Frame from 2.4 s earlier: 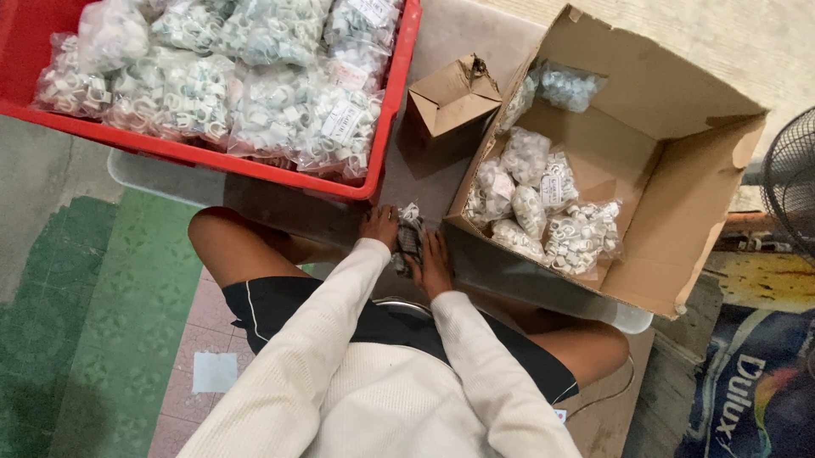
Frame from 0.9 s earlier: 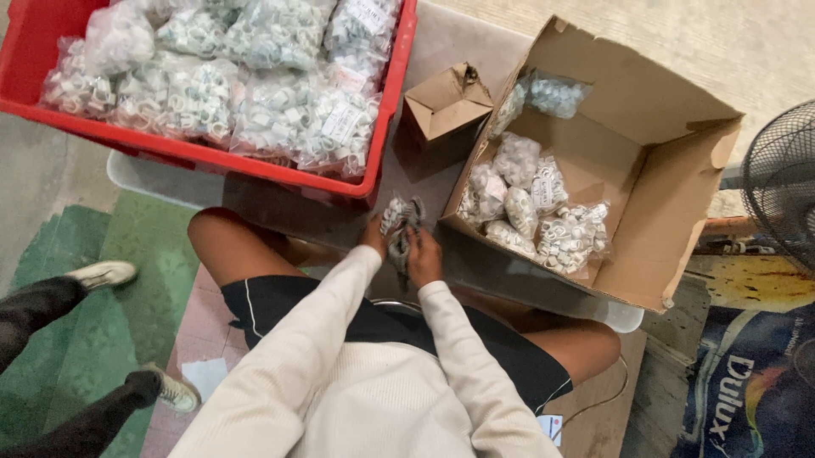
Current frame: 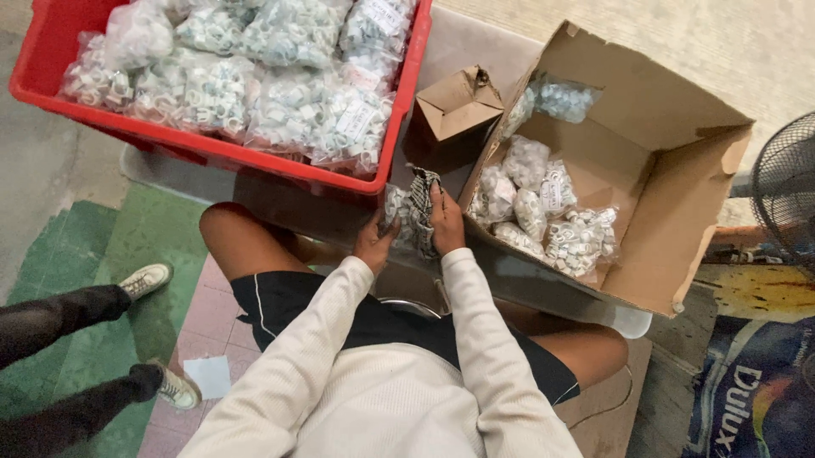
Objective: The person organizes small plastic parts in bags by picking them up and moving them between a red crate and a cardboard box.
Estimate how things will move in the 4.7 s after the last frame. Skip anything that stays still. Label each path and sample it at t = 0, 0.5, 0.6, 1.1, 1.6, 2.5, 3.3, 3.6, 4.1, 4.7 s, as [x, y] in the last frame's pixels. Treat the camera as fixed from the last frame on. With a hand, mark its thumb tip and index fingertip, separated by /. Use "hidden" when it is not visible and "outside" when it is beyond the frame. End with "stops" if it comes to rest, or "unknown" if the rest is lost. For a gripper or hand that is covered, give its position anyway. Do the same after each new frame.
grey checked cloth: [423, 210] [441, 262] [445, 250] [449, 249] [464, 211] [403, 52] [461, 71] [578, 151] [531, 203] [571, 170]
bag of white cable clips: [399, 214] [415, 224] [422, 238] [430, 189] [421, 186] [354, 36] [362, 47] stops
bag of white cable clips: [530, 212] [530, 212] [530, 212] [530, 212] hidden hidden hidden hidden [530, 181] [539, 131]
left hand: [394, 219]/[392, 205] [396, 222]/[404, 213] [403, 235]/[411, 228] [415, 199]/[412, 184] [413, 203]/[410, 185] [338, 41]/[306, 39] [450, 82]/[450, 60] [552, 110]/[543, 109] [508, 204]/[512, 191] [538, 142]/[527, 114]
right hand: [435, 193]/[433, 181] [439, 229]/[430, 223] [451, 217]/[445, 207] [480, 204]/[461, 202] [437, 163]/[450, 179] [365, 26]/[392, 17] [457, 57]/[459, 57] [591, 91]/[587, 105] [528, 194]/[543, 195] [554, 154]/[560, 162]

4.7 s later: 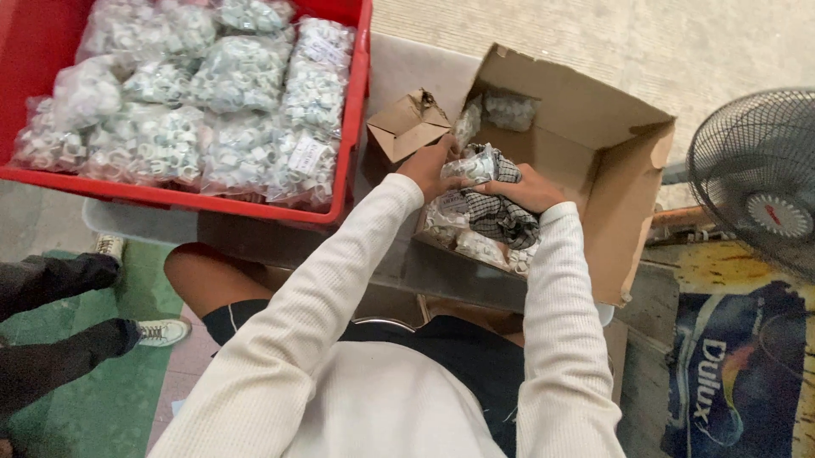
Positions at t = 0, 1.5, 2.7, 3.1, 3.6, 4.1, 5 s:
grey checked cloth: [499, 204] [363, 254] [358, 251] [369, 236] [372, 271] [358, 235] [368, 256]
bag of white cable clips: [469, 168] [363, 227] [350, 232] [356, 235] [364, 238] [359, 247] [359, 238]
left hand: [466, 180]/[454, 155] [348, 256]/[348, 223] [345, 238]/[343, 229] [357, 252]/[350, 226] [362, 254]/[351, 235] [351, 253]/[349, 246] [342, 237]/[344, 249]
right hand: [481, 190]/[490, 196] [358, 276]/[364, 249] [359, 255]/[354, 232] [374, 204]/[385, 189] [394, 259]/[388, 246] [354, 247]/[349, 229] [384, 240]/[387, 217]

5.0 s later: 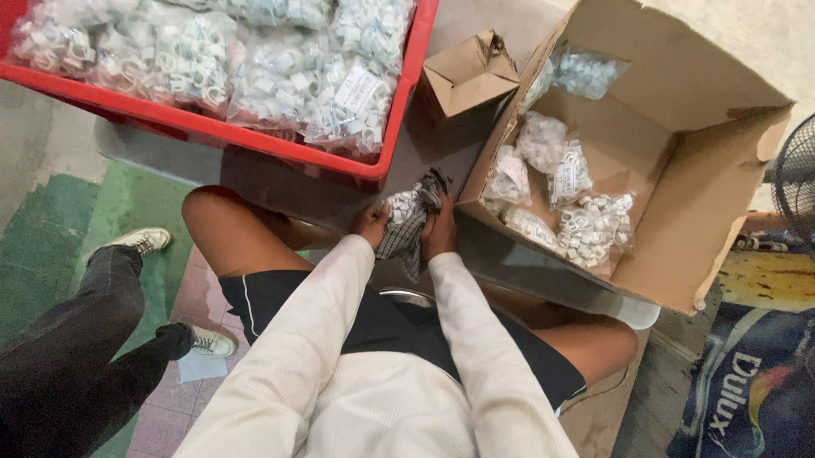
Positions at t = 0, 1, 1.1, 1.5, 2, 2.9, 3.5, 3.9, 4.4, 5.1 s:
grey checked cloth: [413, 229] [412, 249] [415, 245] [417, 268] [444, 227] [456, 239] [428, 171] [412, 58] [410, 38] [579, 84]
bag of white cable clips: [402, 207] [399, 230] [401, 230] [408, 228] [404, 238] [430, 175] [388, 109] outside outside outside
left hand: [384, 203]/[382, 216] [406, 245]/[398, 238] [396, 231]/[398, 239] [388, 210]/[396, 217] [423, 260]/[402, 221] [435, 201]/[409, 187] [376, 88]/[313, 42] [345, 48]/outside outside [574, 53]/[580, 17]
right hand: [433, 213]/[440, 189] [411, 217]/[416, 213] [428, 214]/[427, 211] [442, 232]/[430, 229] [420, 247]/[430, 207] [430, 209]/[446, 213] [380, 187]/[413, 94] [354, 22]/outside outside [605, 35]/[606, 32]

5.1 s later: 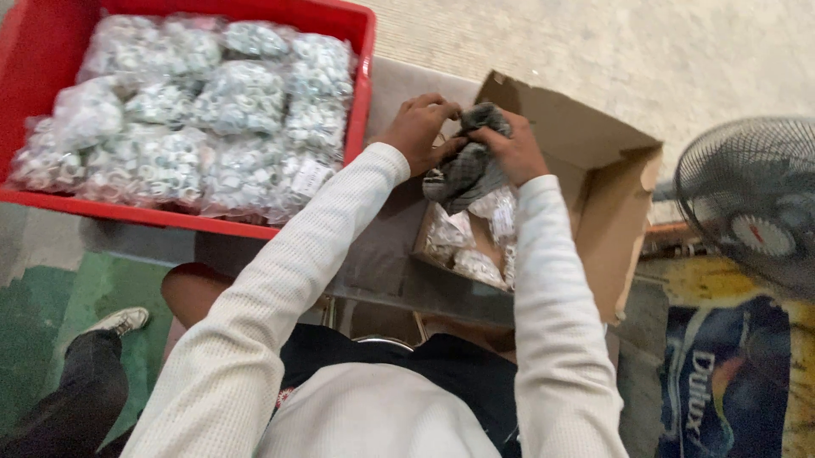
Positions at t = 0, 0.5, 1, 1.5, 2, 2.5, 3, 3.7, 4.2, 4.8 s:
grey checked cloth: [465, 163] [482, 251] [479, 248] [528, 246] [448, 201] [415, 232] [409, 227] [386, 275] [387, 263] [371, 272]
bag of bluish-white clips with pink label: [451, 228] [462, 221] [463, 216] [500, 201] [397, 211] [377, 214] [380, 207] [363, 265] [364, 281] [357, 273]
left hand: [459, 140]/[458, 114] [453, 231]/[451, 230] [451, 214]/[453, 205] [506, 198]/[487, 186] [388, 199]/[390, 205] [365, 214]/[376, 216] [370, 218]/[371, 208] [354, 265]/[356, 262] [362, 276]/[344, 256] [350, 281]/[344, 260]
right hand: [469, 132]/[471, 129] [492, 246]/[486, 217] [482, 236]/[474, 210] [514, 198]/[515, 200] [456, 177]/[481, 154] [377, 257]/[371, 239] [379, 225]/[396, 196] [372, 278]/[375, 261] [382, 267]/[387, 243] [371, 292]/[370, 259]

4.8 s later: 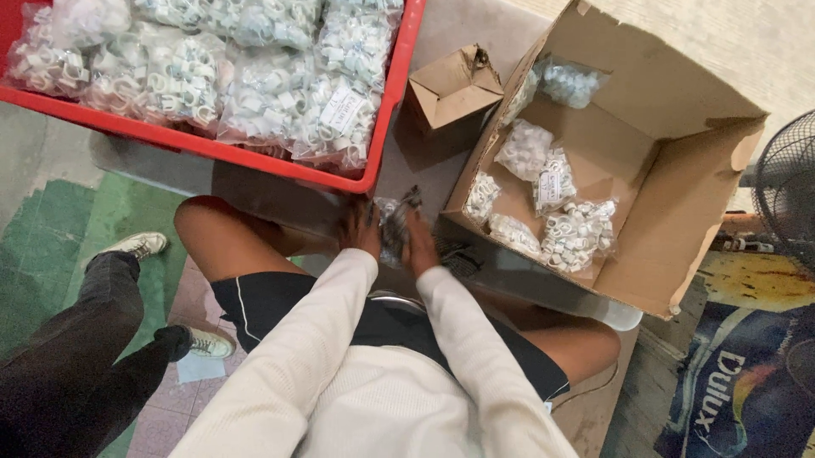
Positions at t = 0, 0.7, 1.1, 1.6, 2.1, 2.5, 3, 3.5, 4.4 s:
grey checked cloth: [405, 223] [419, 225] [418, 245] [406, 222] [415, 250] [407, 217] [435, 261] [414, 242] [404, 222]
bag of bluish-white clips with pink label: [388, 223] [395, 227] [404, 215] [404, 215] [405, 215] [390, 216] [408, 227] [394, 222] [387, 217]
left hand: [380, 230]/[376, 206] [394, 243]/[374, 215] [389, 218]/[374, 196] [389, 223]/[387, 208] [389, 242]/[389, 224] [378, 245]/[382, 229] [397, 209]/[384, 203] [379, 250]/[370, 232] [379, 238]/[374, 213]
right hand: [402, 244]/[406, 209] [422, 219]/[421, 207] [430, 248]/[427, 222] [414, 209]/[414, 180] [434, 247]/[437, 220] [413, 223]/[406, 199] [439, 261]/[439, 242] [426, 240]/[426, 216] [414, 215]/[416, 190]

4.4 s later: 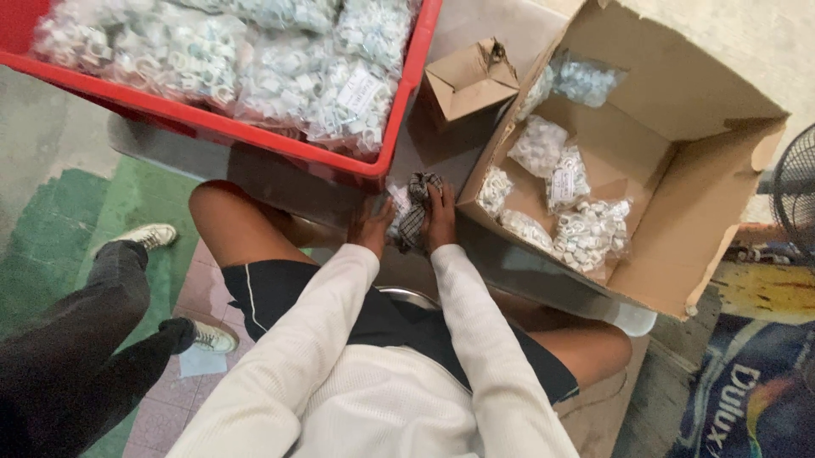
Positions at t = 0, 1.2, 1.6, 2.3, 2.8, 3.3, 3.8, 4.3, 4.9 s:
grey checked cloth: [415, 214] [409, 280] [335, 209] [281, 143] [515, 168] [529, 240] [506, 231] [557, 219] [458, 124]
bag of bluish-white clips with pink label: [399, 207] [403, 222] [269, 112] [217, 38] [221, 60] stops
labelled bag of small white clips: [494, 191] [494, 191] [494, 191] [494, 191] [504, 190] [514, 190] [497, 186] [571, 136] [440, 147]
left hand: [389, 229]/[385, 205] [364, 262]/[371, 252] [238, 139]/[221, 94] [225, 95]/[200, 33] [504, 125]/[502, 104] [522, 213]/[507, 196] [499, 199]/[475, 174] [581, 169]/[553, 112] [449, 136]/[460, 115]
right hand: [425, 207]/[428, 182] [475, 227]/[451, 238] [295, 181]/[307, 76] [224, 80]/[229, 35] [525, 102]/[542, 127] [536, 209]/[535, 224] [510, 202]/[517, 203] [581, 166]/[581, 166] [447, 119]/[465, 75]

